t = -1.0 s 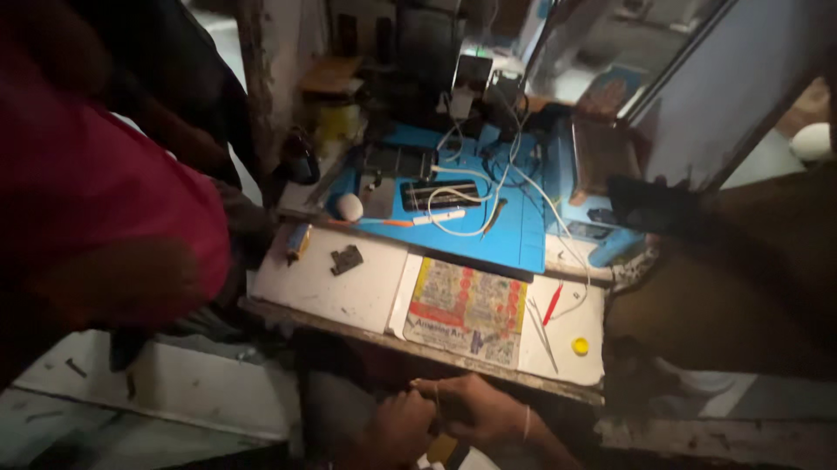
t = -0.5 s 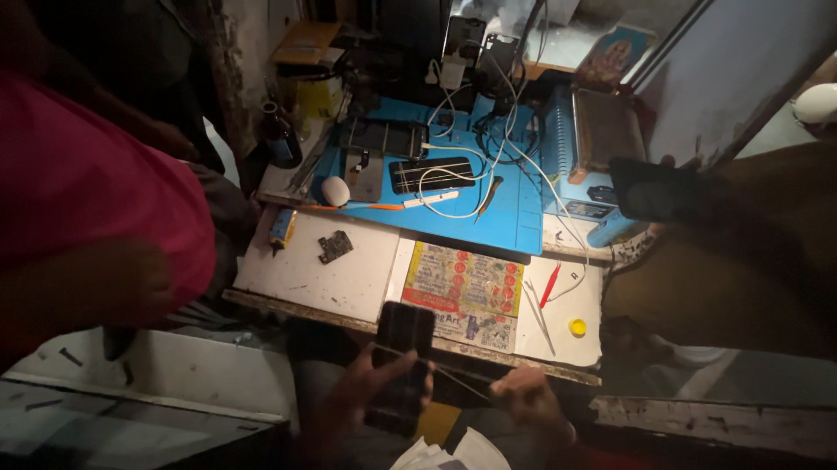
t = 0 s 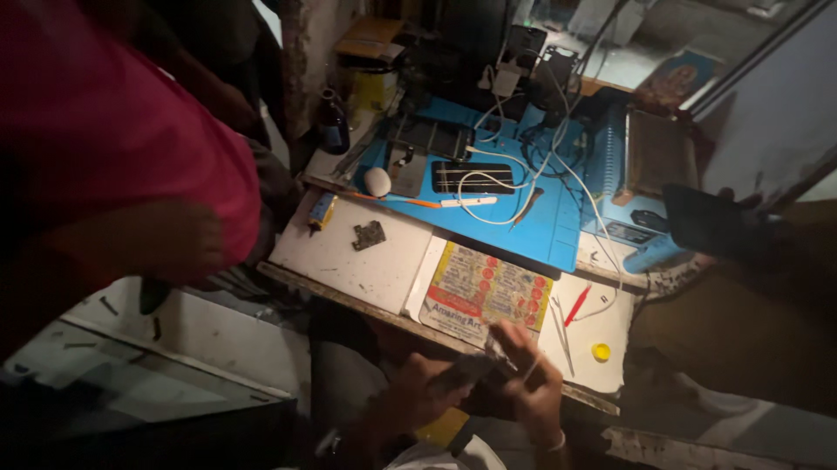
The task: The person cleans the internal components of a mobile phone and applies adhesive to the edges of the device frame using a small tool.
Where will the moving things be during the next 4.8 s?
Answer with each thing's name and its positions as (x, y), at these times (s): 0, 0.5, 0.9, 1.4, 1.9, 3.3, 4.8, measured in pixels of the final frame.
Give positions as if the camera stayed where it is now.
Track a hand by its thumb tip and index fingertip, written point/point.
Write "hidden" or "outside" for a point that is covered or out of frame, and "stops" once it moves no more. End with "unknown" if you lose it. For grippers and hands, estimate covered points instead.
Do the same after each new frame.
black smartphone with gold emblem: (467, 372) (460, 403) (449, 376) (473, 332) (471, 336) (458, 328) (469, 351)
thin rubber band: (513, 367) (476, 362) (448, 358) (474, 330) hidden (458, 329) hidden
left hand: (466, 385)/(465, 377) (447, 435)/(440, 432) (463, 386)/(466, 366) (467, 382)/(474, 328) (464, 380)/(459, 323) (457, 348)/(445, 313) (464, 339)/(461, 337)
right hand: (509, 378)/(512, 327) (478, 427)/(450, 396) (471, 362)/(475, 348) (488, 337)/(511, 311) (469, 354)/(479, 337) (481, 342)/(489, 331) (479, 349)/(460, 343)

